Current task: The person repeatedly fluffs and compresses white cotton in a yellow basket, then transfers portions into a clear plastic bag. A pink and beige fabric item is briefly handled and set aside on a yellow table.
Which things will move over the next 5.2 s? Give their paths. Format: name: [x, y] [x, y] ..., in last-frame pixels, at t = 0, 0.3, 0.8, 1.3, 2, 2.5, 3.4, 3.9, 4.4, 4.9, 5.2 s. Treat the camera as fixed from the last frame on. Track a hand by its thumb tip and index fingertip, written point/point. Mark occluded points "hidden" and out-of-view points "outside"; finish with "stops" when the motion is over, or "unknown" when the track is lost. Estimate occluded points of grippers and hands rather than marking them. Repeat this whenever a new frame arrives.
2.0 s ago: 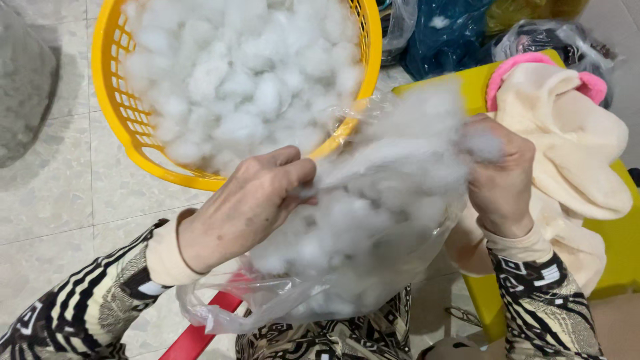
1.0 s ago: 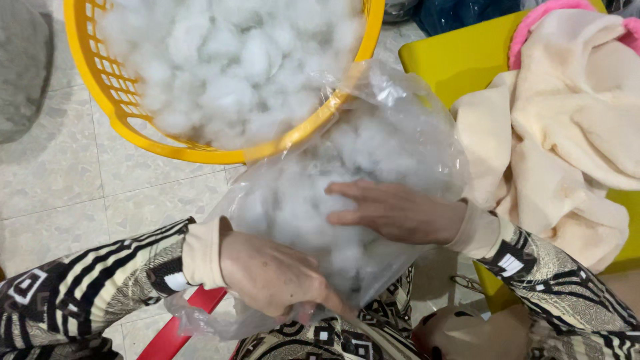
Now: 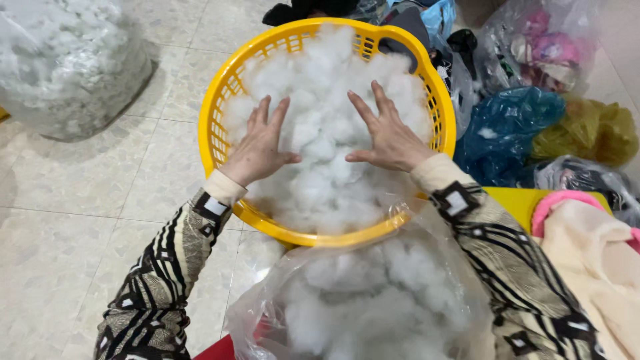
clear plastic bag: [362, 298] [362, 298] [362, 298] [382, 292] [380, 312] [380, 289] [387, 298] [378, 301] [378, 301] [378, 301] [385, 297]
white cotton clump: [352, 115] [353, 109] [402, 155] [526, 259] [451, 268] [438, 242] hidden hidden hidden hidden hidden
small white cotton tuft: hidden hidden hidden hidden hidden hidden [325, 169] [356, 145] [394, 244] [434, 261] [434, 251]
left hand: [299, 164]/[287, 98] [312, 161]/[297, 92] [319, 141]/[323, 59] [358, 299]/[377, 268] [333, 299]/[376, 273] [328, 307]/[333, 295] [277, 299]/[312, 250] [362, 204]/[332, 133] [370, 237]/[399, 236] [355, 314]/[428, 270] [355, 305]/[398, 266]
right hand: [353, 159]/[356, 94] [369, 112]/[358, 97] [439, 162]/[434, 136] [545, 288]/[534, 261] [462, 306]/[455, 259] [429, 280]/[420, 257] [333, 169]/[330, 166] [365, 125]/[362, 123] [428, 260]/[425, 253] [470, 324]/[441, 277] [435, 281]/[422, 261]

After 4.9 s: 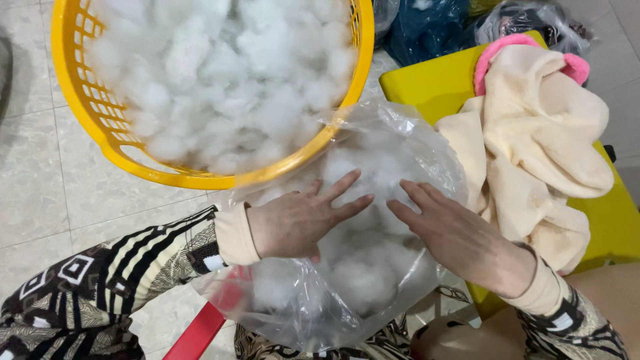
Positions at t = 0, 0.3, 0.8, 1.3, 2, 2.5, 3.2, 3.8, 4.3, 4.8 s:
clear plastic bag: [345, 240] [344, 231] [341, 250] [344, 245] [341, 230] [341, 230] [341, 230] [341, 230] [341, 230] [332, 202]
white cotton clump: hidden hidden hidden hidden hidden [181, 58] [395, 105] [387, 175] [402, 173] [337, 188]
left hand: [309, 261]/[370, 197] [305, 253]/[340, 203] [300, 95]/[298, 92] [281, 55]/[284, 55] [289, 176]/[308, 108] [229, 79]/[159, 9] [348, 134]/[347, 98] [332, 181]/[359, 179] [354, 216]/[379, 177] [311, 241]/[309, 227]
right hand: [421, 234]/[387, 199] [384, 204]/[369, 188] [373, 156]/[368, 140] [387, 134]/[387, 127] [419, 236]/[394, 197] [375, 232]/[349, 201] [364, 127]/[378, 79] [403, 172]/[393, 170] [439, 195]/[414, 165] [393, 209]/[360, 179]

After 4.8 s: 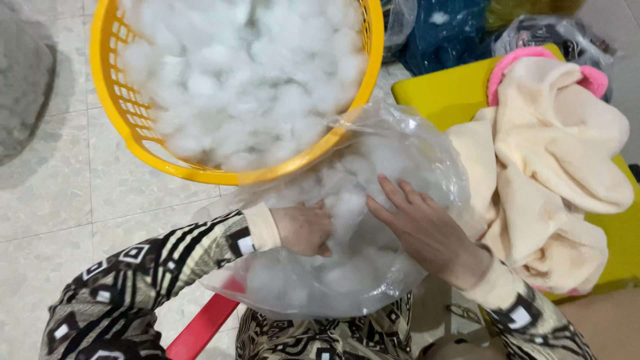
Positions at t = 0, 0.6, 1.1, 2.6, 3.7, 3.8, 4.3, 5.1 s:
clear plastic bag: [345, 220] [331, 216] [332, 207] [377, 215] [355, 202] [360, 209] [329, 219] [329, 219]
white cotton clump: hidden outside [293, 88] hidden hidden hidden hidden hidden
left hand: [322, 258]/[321, 243] [275, 49]/outside [279, 95]/[297, 80] [341, 251]/[381, 200] [277, 282]/[280, 205] [268, 301]/[278, 231] [250, 316]/[297, 262] [253, 62]/[255, 29]
right hand: [407, 229]/[374, 198] [409, 200]/[403, 165] [385, 177]/[375, 148] [428, 208]/[423, 195] [340, 262]/[308, 225] [340, 248]/[319, 213] [339, 270]/[295, 246] [278, 89]/outside

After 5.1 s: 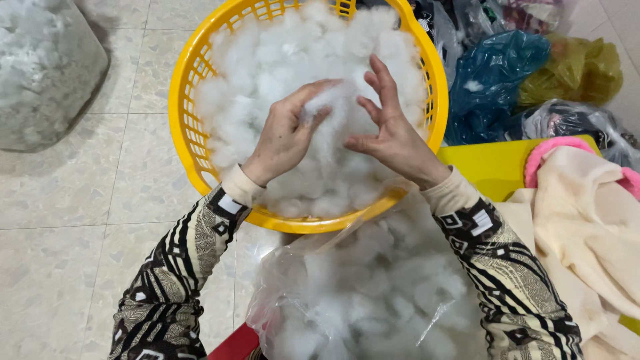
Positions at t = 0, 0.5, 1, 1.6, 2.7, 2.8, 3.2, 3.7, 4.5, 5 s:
clear plastic bag: [370, 285] [370, 285] [370, 285] [396, 260] [384, 283] [384, 283] [384, 283] [384, 283] [399, 267] [380, 256]
white cotton clump: [330, 115] [368, 164] [397, 211] [406, 227] hidden hidden hidden hidden hidden hidden
large white cotton clump: hidden hidden hidden hidden [316, 120] [316, 132] [347, 71] [379, 122] [415, 244] [393, 228]
left hand: [326, 113]/[335, 84] [328, 172]/[348, 162] [343, 211]/[356, 194] [350, 261]/[381, 238] [307, 156]/[298, 85] [309, 162]/[299, 97] [308, 168]/[300, 116] [304, 195]/[307, 171] [397, 305]/[424, 234] [351, 218]/[363, 143]
right hand: [345, 141]/[374, 61] [391, 170]/[386, 163] [499, 242]/[494, 224] [437, 238]/[437, 234] [315, 155]/[312, 114] [320, 144]/[315, 126] [379, 74]/[387, 66] [404, 155]/[424, 153] [453, 297]/[417, 267] [378, 265]/[373, 249]

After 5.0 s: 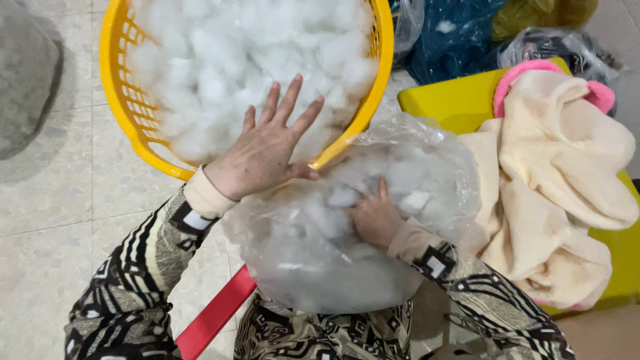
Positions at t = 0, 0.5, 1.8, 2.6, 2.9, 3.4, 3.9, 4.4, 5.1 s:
clear plastic bag: [355, 220] [360, 225] [371, 221] [350, 228] [350, 228] [350, 228] [374, 216] [365, 203] [365, 203]
white cotton clump: hidden hidden hidden [344, 67] [330, 68] [315, 117] [424, 170] hidden hidden
left hand: [314, 180]/[318, 101] [285, 165]/[318, 99] [409, 211]/[424, 202] [282, 130]/[257, 68] [311, 113]/[271, 19] [316, 134]/[321, 96] [427, 196]/[436, 181] [324, 158]/[346, 113] [271, 97]/[227, 32]
right hand: [355, 229]/[349, 214] [379, 224]/[354, 190] [453, 124]/[466, 76] [353, 98]/[346, 78] [348, 71]/[339, 58] [387, 139]/[384, 97] [481, 156]/[470, 115] [390, 75]/[382, 7] [301, 32]/[304, 18]

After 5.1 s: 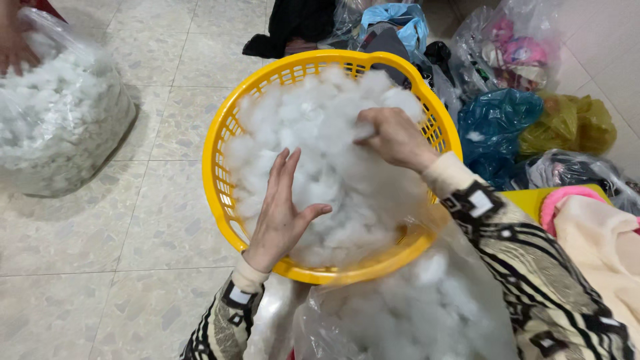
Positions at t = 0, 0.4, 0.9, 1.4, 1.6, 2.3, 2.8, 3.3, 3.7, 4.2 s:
clear plastic bag: [405, 305] [405, 305] [405, 305] [425, 311] [414, 324] outside outside [419, 346] outside outside
white cotton clump: [350, 135] [355, 169] [468, 188] [368, 306] hidden hidden hidden hidden hidden hidden
white cotton clump: hidden hidden hidden hidden hidden [457, 119] [462, 177] [460, 333] hidden hidden
white cotton clump: hidden hidden hidden hidden hidden hidden hidden hidden [323, 190] [318, 154]
left hand: [329, 212]/[296, 152] [369, 201]/[343, 152] [311, 207]/[313, 179] outside/[363, 332] outside [359, 220]/[351, 169] [364, 233]/[372, 188] [338, 251]/[341, 178] [330, 234]/[340, 194] [301, 182]/[304, 163]
right hand: [358, 143]/[363, 132] [368, 153]/[365, 142] [470, 205]/[481, 202] outside/[348, 346] outside [423, 176]/[405, 124] [462, 206]/[449, 186] outside/[429, 341] [414, 282]/[393, 240] [346, 219]/[368, 132]

